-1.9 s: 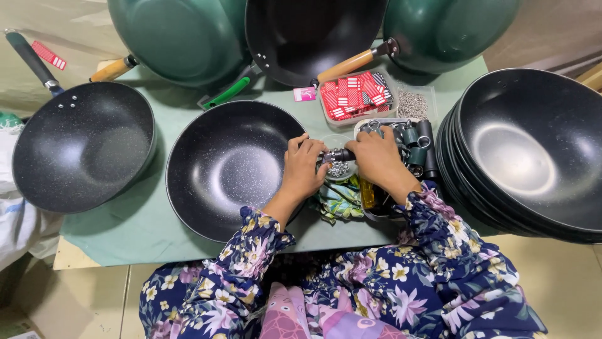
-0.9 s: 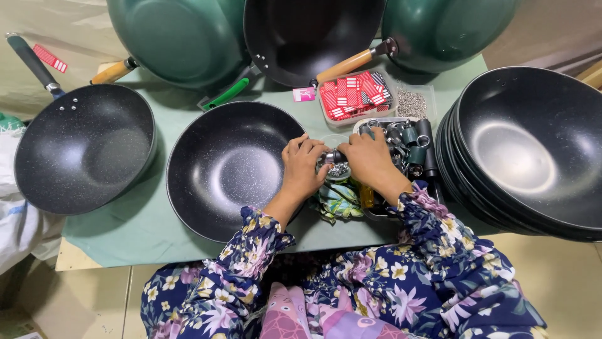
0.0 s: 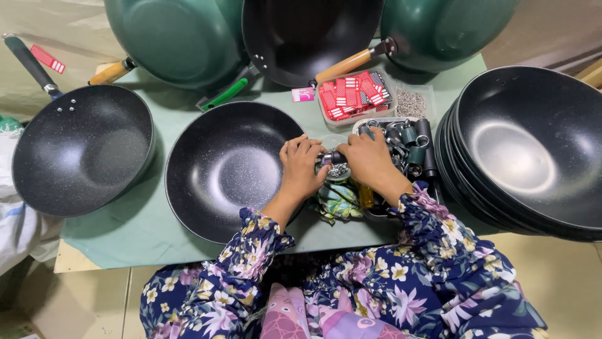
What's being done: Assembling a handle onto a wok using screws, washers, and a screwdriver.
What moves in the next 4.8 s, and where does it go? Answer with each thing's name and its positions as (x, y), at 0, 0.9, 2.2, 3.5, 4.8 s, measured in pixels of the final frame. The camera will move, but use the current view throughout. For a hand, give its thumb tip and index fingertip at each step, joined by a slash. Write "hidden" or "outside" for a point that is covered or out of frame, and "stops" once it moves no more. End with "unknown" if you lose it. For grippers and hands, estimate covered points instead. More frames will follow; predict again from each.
black cylindrical wok handle: (349, 156) (356, 154) (366, 153) stops
green handle end cap with long ring screw: hidden hidden hidden (321, 169) (229, 184)
left hand: (328, 167)/(324, 153) (326, 167)/(322, 151) (394, 194)/(396, 185) (308, 193)/(311, 184) (229, 192)/(205, 179)
right hand: (353, 164)/(345, 151) (360, 147)/(355, 137) (412, 152)/(412, 141) (334, 143)/(329, 119) (302, 165)/(294, 171)

